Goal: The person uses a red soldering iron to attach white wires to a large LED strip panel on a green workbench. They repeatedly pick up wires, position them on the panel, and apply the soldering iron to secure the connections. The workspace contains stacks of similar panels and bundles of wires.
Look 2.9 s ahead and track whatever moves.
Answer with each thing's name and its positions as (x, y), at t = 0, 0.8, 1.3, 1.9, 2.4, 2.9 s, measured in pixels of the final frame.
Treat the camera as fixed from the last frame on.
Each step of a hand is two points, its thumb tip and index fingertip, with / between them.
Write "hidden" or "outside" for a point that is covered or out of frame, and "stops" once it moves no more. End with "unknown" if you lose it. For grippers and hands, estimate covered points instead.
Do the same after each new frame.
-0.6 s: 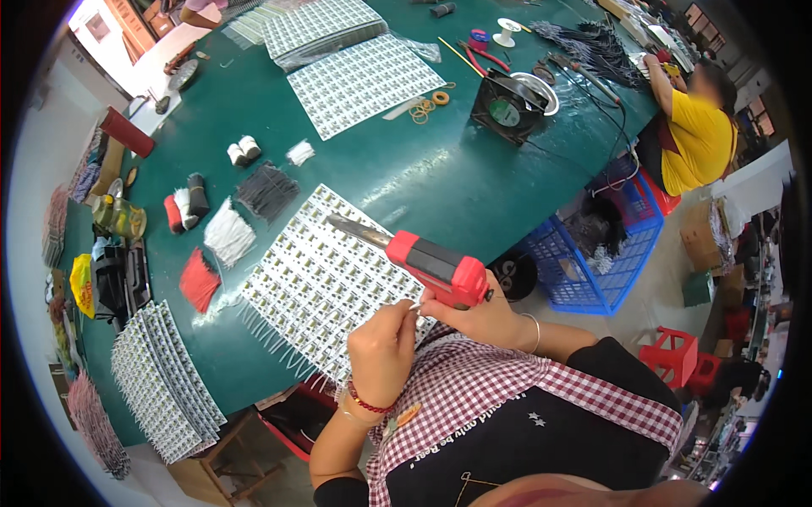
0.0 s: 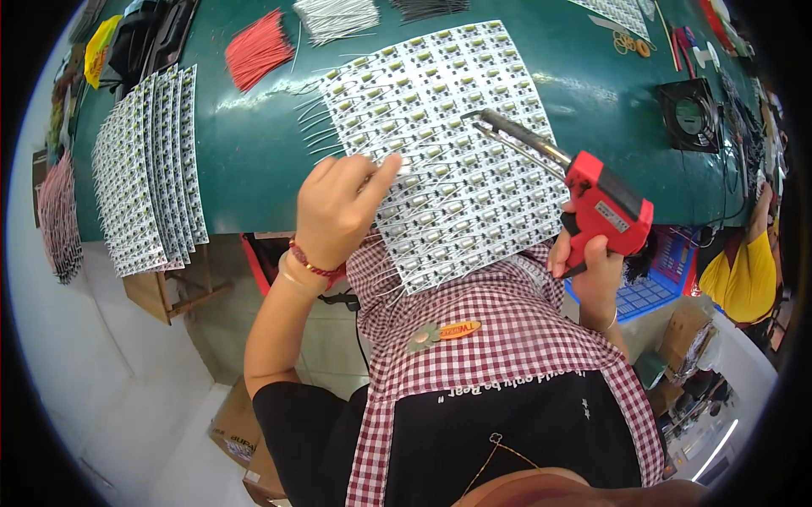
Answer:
red soldering gun: (599, 203) (584, 194) (587, 207) (584, 207) (590, 201) (574, 200)
small bunch of white wires: (402, 166) (453, 124) (451, 125) (453, 124) (452, 132) (446, 117)
left hand: (371, 180)/(393, 157) (427, 141)/(446, 127) (425, 144)/(445, 126) (428, 146)/(446, 125) (421, 147)/(441, 126) (417, 132)/(438, 116)
right hand: (599, 237)/(567, 203) (569, 222)/(559, 222) (552, 239)/(560, 223) (552, 239)/(558, 216) (561, 233)/(565, 221) (545, 230)/(551, 214)

